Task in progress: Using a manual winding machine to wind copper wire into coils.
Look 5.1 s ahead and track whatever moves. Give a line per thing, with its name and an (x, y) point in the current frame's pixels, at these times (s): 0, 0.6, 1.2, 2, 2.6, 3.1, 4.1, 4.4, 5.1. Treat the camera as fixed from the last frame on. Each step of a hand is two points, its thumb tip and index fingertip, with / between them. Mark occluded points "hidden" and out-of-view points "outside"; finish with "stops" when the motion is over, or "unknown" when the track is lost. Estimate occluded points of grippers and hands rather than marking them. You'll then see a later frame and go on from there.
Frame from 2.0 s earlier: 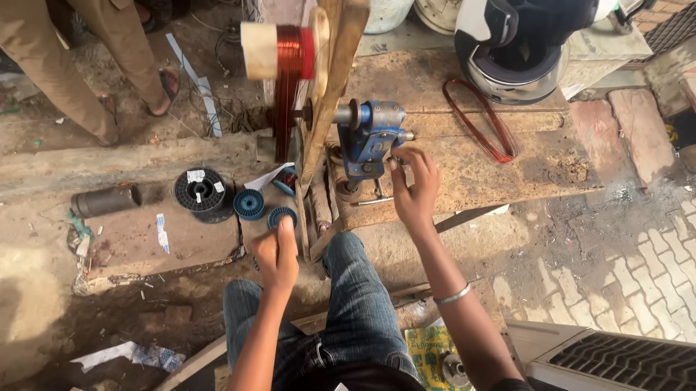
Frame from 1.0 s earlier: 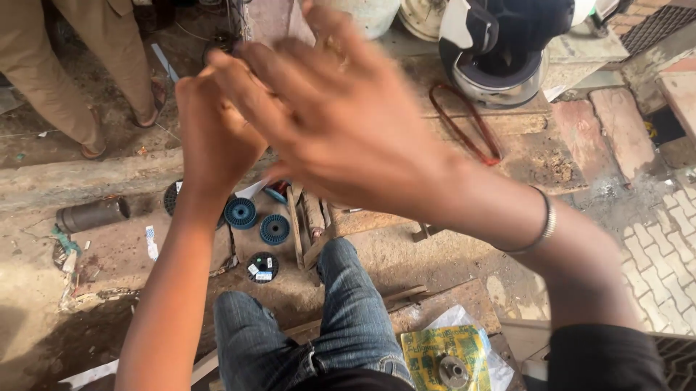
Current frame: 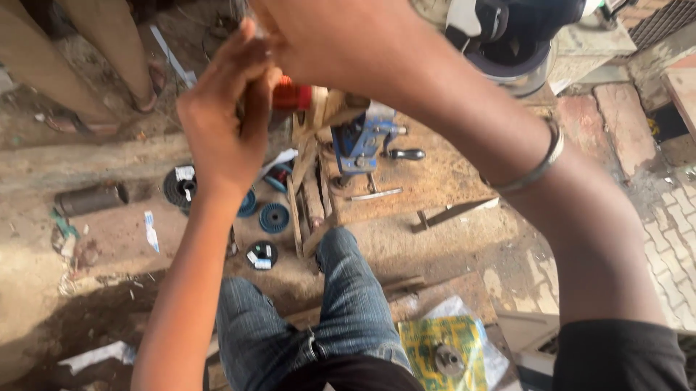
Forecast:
copper wire coil: (285, 96) (285, 96) (285, 96) (285, 96) (283, 88) (263, 102) (249, 187) (243, 224) (240, 232)
wooden winding frame with bobbins: (324, 114) (341, 109) (350, 100) (334, 89) (332, 75) (331, 78) (338, 103) stops
left hand: (251, 81)/(269, 89) (309, 93)/(304, 97) outside/(256, 57) (292, 105)/(295, 106) (313, 28)/(305, 46) (299, 5)/(279, 46) (320, 228)/(318, 224) (309, 231)/(309, 222) (314, 227)/(328, 216)
right hand: (278, 53)/(274, 42) (418, 172)/(437, 148) (463, 222)/(436, 242) (361, 118)/(364, 125) (286, 165)/(278, 174) (262, 145)/(254, 143) (326, 223)/(337, 225) (343, 218)/(334, 209) (342, 197)/(339, 213)

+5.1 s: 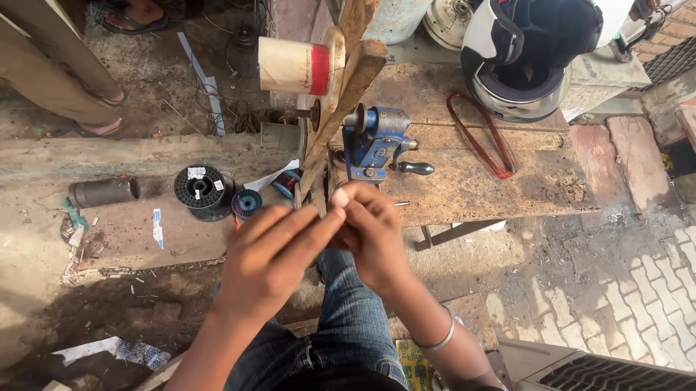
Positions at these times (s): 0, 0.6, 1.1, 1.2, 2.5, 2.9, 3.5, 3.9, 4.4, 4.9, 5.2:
copper wire coil: (239, 220) (220, 208) hidden (306, 273) (514, 108) (451, 136) stops
wooden winding frame with bobbins: (339, 100) (339, 100) (339, 100) (339, 100) (339, 100) (343, 87) (349, 105) (327, 110) (334, 108) (335, 107) (327, 117)
winding machine crank handle: (415, 167) (415, 167) (415, 167) (415, 167) (415, 167) (415, 167) (418, 179) (431, 190) (452, 154) (449, 82) (426, 86)
left hand: (312, 221)/(327, 211) (326, 234)/(330, 233) (330, 239)/(326, 240) (331, 238)/(327, 240) (255, 107)/(253, 81) (288, 78)/(270, 35) (296, 263)/(312, 275) (295, 259)/(309, 276) (296, 260)/(308, 281) stops
right hand: (343, 195)/(338, 211) (347, 214)/(347, 220) (342, 240)/(346, 234) (354, 232)/(344, 249) (531, 184)/(526, 174) (413, 198)/(422, 187) (388, 179)/(397, 176) (396, 185)/(411, 193) (447, 120)/(451, 150) (443, 70)/(443, 68) (418, 95)/(420, 70)

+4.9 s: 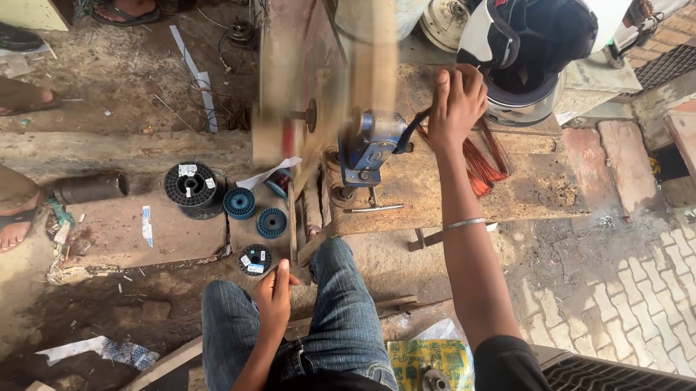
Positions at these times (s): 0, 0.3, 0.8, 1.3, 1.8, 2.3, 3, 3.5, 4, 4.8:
copper wire coil: hidden (289, 110) (290, 119) (291, 128) (291, 128) (292, 127) (289, 100) (288, 118) (290, 99) (287, 101)
wooden winding frame with bobbins: (332, 109) (323, 118) (323, 93) (327, 106) (334, 116) (326, 125) (325, 120) (323, 123) (325, 121) (322, 117)
winding machine crank handle: (451, 89) (426, 91) (410, 152) (426, 199) (471, 154) (443, 95) (408, 169) (442, 209) (470, 130) (413, 140)
right hand: (444, 75)/(444, 73) (417, 99)/(420, 73) (397, 148)/(398, 145) (411, 199)/(413, 191) (460, 146)/(463, 137) (438, 95)/(437, 84) (395, 160)/(396, 164) (428, 199)/(431, 194) (458, 122)/(462, 112) (407, 141)/(401, 134)

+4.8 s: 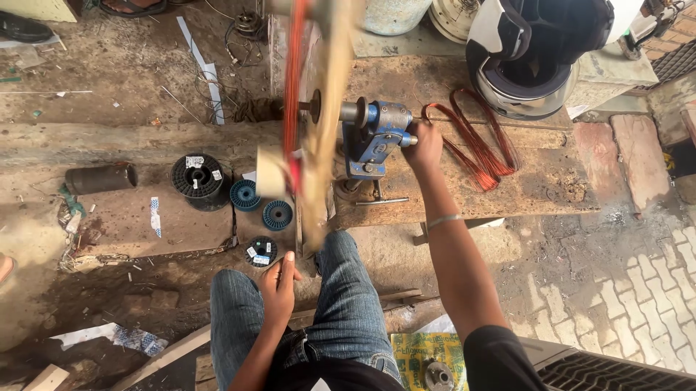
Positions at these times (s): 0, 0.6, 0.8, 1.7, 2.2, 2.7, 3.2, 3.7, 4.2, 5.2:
copper wire coil: (293, 92) (296, 91) (294, 92) (300, 137) (292, 116) (295, 139) (294, 107) (295, 93) (288, 108) (295, 91)
wooden winding frame with bobbins: (327, 109) (330, 107) (329, 109) (330, 132) (328, 121) (328, 134) (329, 114) (329, 111) (324, 114) (329, 112)
winding machine crank handle: (419, 130) (432, 195) (451, 186) (436, 87) (412, 154) (430, 195) (472, 135) (438, 88) (410, 152) (472, 120)
right hand: (412, 133)/(407, 126) (423, 193)/(422, 190) (444, 184)/(441, 181) (434, 89)/(428, 81) (406, 147)/(401, 144) (426, 194)/(422, 188) (473, 129)/(469, 121) (433, 91)/(429, 79) (405, 142)/(398, 140) (465, 116)/(466, 109)

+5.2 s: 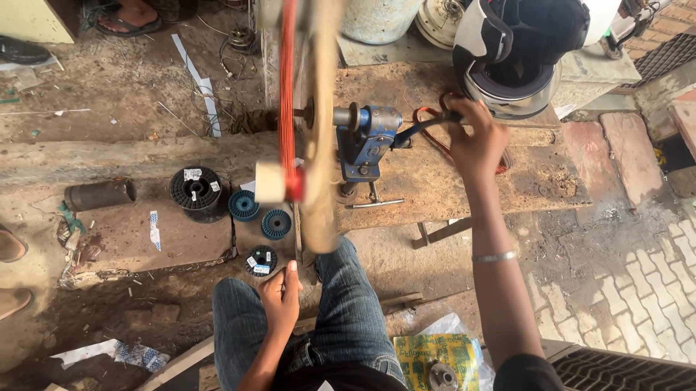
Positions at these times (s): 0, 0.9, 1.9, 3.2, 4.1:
copper wire coil: (288, 96) (287, 97) (284, 102) (286, 113) (283, 106)
winding machine crank handle: (459, 115) (401, 158) (453, 101) (433, 189) (418, 92)
right hand: (452, 112)/(453, 105) (393, 156)/(393, 158) (442, 102)/(451, 86) (429, 185)/(425, 184) (414, 102)/(410, 84)

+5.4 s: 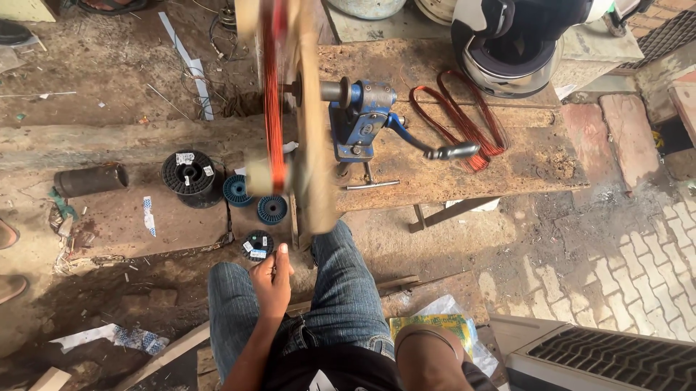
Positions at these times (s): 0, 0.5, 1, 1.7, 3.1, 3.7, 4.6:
copper wire coil: (274, 98) (273, 76) (271, 84) (284, 80) (292, 74) (296, 82) (291, 97)
wooden winding frame with bobbins: hidden hidden (318, 93) (319, 100) (330, 89) (334, 92) (327, 99)
winding machine crank handle: (454, 151) (454, 151) (454, 151) (416, 122) (467, 103) (417, 86) (414, 151)
left hand: (285, 249)/(289, 272) (284, 244)/(290, 266) (286, 246)/(292, 268) (288, 243)/(294, 265) (292, 248)/(297, 272) (289, 246)/(303, 265) (284, 203)/(293, 237)

